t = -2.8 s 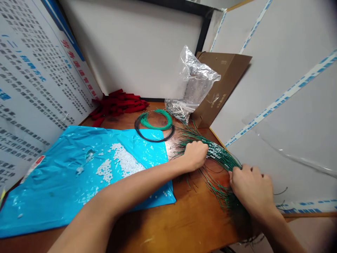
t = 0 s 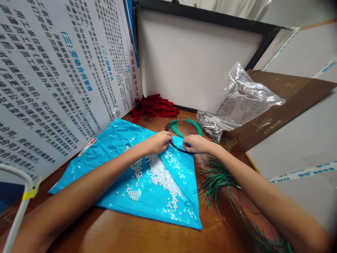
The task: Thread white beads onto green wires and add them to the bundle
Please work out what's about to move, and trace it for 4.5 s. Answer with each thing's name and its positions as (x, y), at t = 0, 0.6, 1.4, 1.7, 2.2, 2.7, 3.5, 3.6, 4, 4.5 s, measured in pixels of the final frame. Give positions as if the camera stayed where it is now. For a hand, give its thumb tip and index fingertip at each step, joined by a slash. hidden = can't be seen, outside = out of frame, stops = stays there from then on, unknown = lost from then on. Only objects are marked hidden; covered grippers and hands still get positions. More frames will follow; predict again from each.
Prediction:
green wire: hidden (183, 135) (158, 135) (147, 136) (145, 143) (148, 143) (152, 147) (153, 147) (156, 146) (157, 145)
left hand: (169, 143)/(174, 144) (184, 134)/(184, 139) (147, 127)/(147, 128) (146, 137)/(146, 139) (160, 156)/(158, 162) (164, 160)/(161, 163) (162, 160)/(161, 167) (163, 162)/(162, 166) stops
right hand: (186, 148)/(186, 149) (188, 133)/(190, 136) (187, 150)/(189, 152) (178, 153)/(178, 154) (147, 149)/(148, 151) (146, 132)/(150, 135) (147, 140)/(146, 140) (149, 136)/(147, 141) (153, 131)/(149, 139) (154, 127)/(151, 136)

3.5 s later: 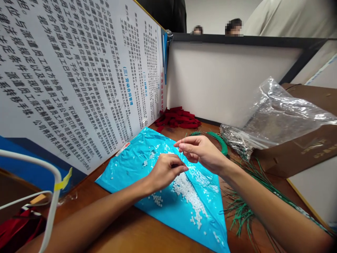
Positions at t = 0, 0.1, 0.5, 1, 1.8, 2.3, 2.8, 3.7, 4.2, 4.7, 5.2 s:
green wire: (181, 154) (182, 154) (185, 154) (186, 153) (194, 143) (265, 106) (260, 117) (173, 176) (175, 172) (175, 180) (177, 177)
left hand: (189, 168)/(187, 175) (189, 170)/(188, 174) (190, 171)/(190, 174) (189, 172)/(189, 175) (194, 159)/(194, 160) (201, 153)/(201, 155) (193, 158)/(188, 162) (175, 180)/(172, 186) (171, 172)/(169, 177) (176, 180)/(175, 188) (174, 176)/(176, 181)
right hand: (180, 147)/(176, 147) (181, 144)/(177, 148) (184, 140)/(180, 147) (186, 137)/(182, 144) (204, 118)/(197, 127) unknown

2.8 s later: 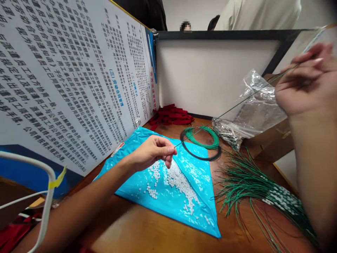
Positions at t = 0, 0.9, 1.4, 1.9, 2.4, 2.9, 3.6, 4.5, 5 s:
green wire: (232, 110) (165, 171) (167, 167) (168, 174) (169, 171) stops
left hand: (177, 151)/(174, 155) (167, 175)/(164, 180) (163, 168)/(162, 172) (168, 174)/(167, 182) (166, 171)/(168, 175) (167, 171)/(168, 173) stops
right hand: (309, 54)/(295, 77) (168, 173)/(166, 172) (173, 168)/(173, 170) (170, 175)/(169, 178) (173, 172)/(172, 175) (172, 172)/(172, 174) (171, 173)/(169, 175) stops

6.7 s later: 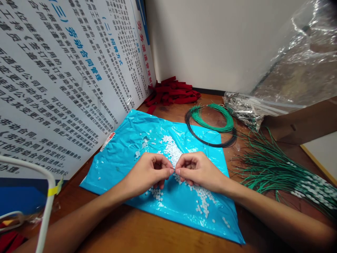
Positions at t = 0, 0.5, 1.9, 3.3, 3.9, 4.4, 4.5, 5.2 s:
green wire: (175, 169) (174, 169) (175, 166) (186, 166) (186, 165) (183, 171) (183, 171) (184, 174)
white bead: hidden hidden hidden hidden (178, 165) (179, 169) (179, 169) (180, 172)
left hand: (176, 170)/(174, 174) (175, 168)/(174, 173) (177, 164)/(173, 169) (177, 170)/(178, 172) (178, 165)/(181, 166) (185, 173)/(181, 171) (186, 174)/(181, 171) (188, 176)/(182, 173)
right hand: (177, 173)/(177, 175) (176, 172)/(175, 173) (175, 166)/(176, 168) (187, 169)/(187, 169) (185, 168)/(187, 169) (184, 172)/(184, 173) (184, 173)/(184, 174) (184, 176)/(184, 177)

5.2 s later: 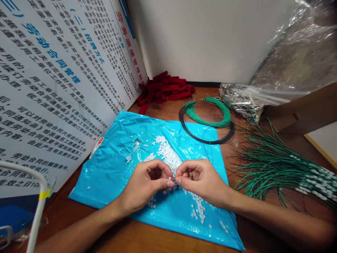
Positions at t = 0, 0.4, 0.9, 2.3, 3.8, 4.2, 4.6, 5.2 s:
green wire: (175, 180) (175, 179) (175, 177) (175, 180) (174, 177) (172, 171) (174, 160) (174, 171)
white bead: (171, 179) (171, 179) (173, 177) (172, 179) (173, 178) (181, 174) (202, 167) (211, 162)
left hand: (179, 183)/(172, 179) (177, 181)/(172, 180) (176, 181)/(174, 177) (176, 182)/(171, 177) (174, 179)/(174, 184) (161, 166)/(161, 172) (141, 147)/(138, 149) (156, 161)/(154, 164)
right hand: (176, 181)/(176, 182) (175, 181)/(176, 184) (177, 180)/(177, 182) (177, 181)/(176, 186) (174, 181)/(171, 179) (183, 176)/(181, 178) (207, 168)/(203, 169) (190, 170)/(183, 162)

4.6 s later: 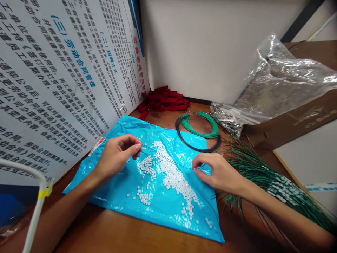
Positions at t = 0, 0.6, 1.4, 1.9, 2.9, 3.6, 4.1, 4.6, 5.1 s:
green wire: (171, 160) (172, 168) (210, 170) (210, 170) (209, 172) (211, 170) stops
white bead: (194, 169) (201, 164) (213, 157) (213, 158) (214, 159) (214, 154) stops
white bead: hidden hidden hidden hidden hidden hidden hidden (156, 158) (166, 169)
left hand: (145, 146)/(142, 148) (157, 159)/(155, 162) (167, 170)/(165, 169) (165, 168)/(164, 170) (167, 169)/(165, 173) (164, 184)/(167, 185) (165, 175)/(166, 179) (159, 158)/(155, 155) (167, 169)/(166, 169)
right hand: (198, 169)/(195, 170) (184, 169)/(178, 163) (166, 170)/(166, 171) (167, 169)/(167, 170) (167, 170)/(166, 172) (172, 173)/(172, 174) (173, 172)/(173, 172) (171, 174)/(171, 174) (172, 172)/(171, 175)

